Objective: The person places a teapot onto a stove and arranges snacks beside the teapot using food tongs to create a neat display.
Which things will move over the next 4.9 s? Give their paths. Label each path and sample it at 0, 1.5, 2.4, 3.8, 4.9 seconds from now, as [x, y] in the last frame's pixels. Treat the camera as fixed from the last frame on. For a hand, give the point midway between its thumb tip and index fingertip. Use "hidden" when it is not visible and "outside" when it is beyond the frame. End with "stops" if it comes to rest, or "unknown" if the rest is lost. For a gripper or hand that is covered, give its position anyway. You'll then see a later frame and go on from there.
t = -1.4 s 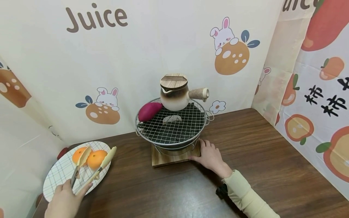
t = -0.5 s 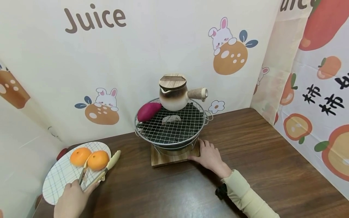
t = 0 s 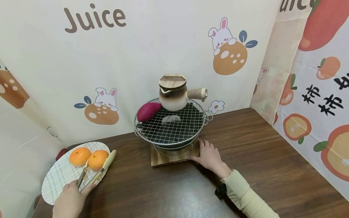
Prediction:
metal tongs with cream tips: [92, 173] [95, 154] [117, 138] [151, 132] [151, 128]
orange: [98, 160] [103, 138] [129, 121] [162, 122] [164, 118]
left hand: [84, 185] [84, 169] [109, 150] [139, 139] [138, 136]

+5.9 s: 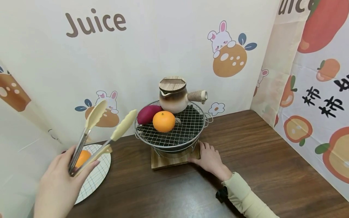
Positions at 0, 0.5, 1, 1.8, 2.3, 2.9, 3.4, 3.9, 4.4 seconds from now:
metal tongs with cream tips: [96, 140] [71, 163] [68, 169] [64, 178] [70, 177] [71, 177] [71, 175] [76, 167] [85, 158]
orange: [82, 159] [82, 159] [82, 159] [82, 159] [82, 159] [81, 159] [81, 156] [86, 143] [99, 131]
left hand: [87, 155] [60, 179] unknown

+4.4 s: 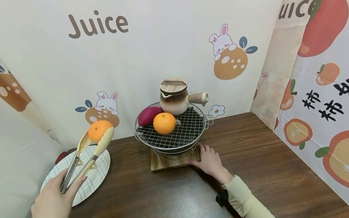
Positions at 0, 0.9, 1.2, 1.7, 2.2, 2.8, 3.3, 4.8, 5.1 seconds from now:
metal tongs with cream tips: [85, 159] [124, 147] [142, 144] [165, 150] [172, 147] [172, 144] [192, 151] [130, 140] [116, 142]
orange: [100, 131] [146, 121] [165, 121] [186, 131] [189, 130] [185, 128] stops
left hand: [72, 175] [111, 162] [128, 159] [149, 161] [158, 159] [162, 154] [175, 162] [118, 160] [104, 162]

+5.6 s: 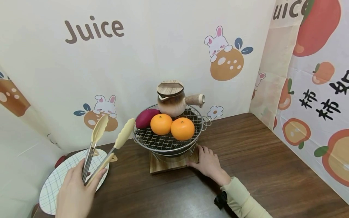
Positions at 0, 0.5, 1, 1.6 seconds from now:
metal tongs with cream tips: [104, 147] [103, 150] [113, 152] [123, 156]
left hand: [92, 165] [93, 166] [104, 165] [117, 165]

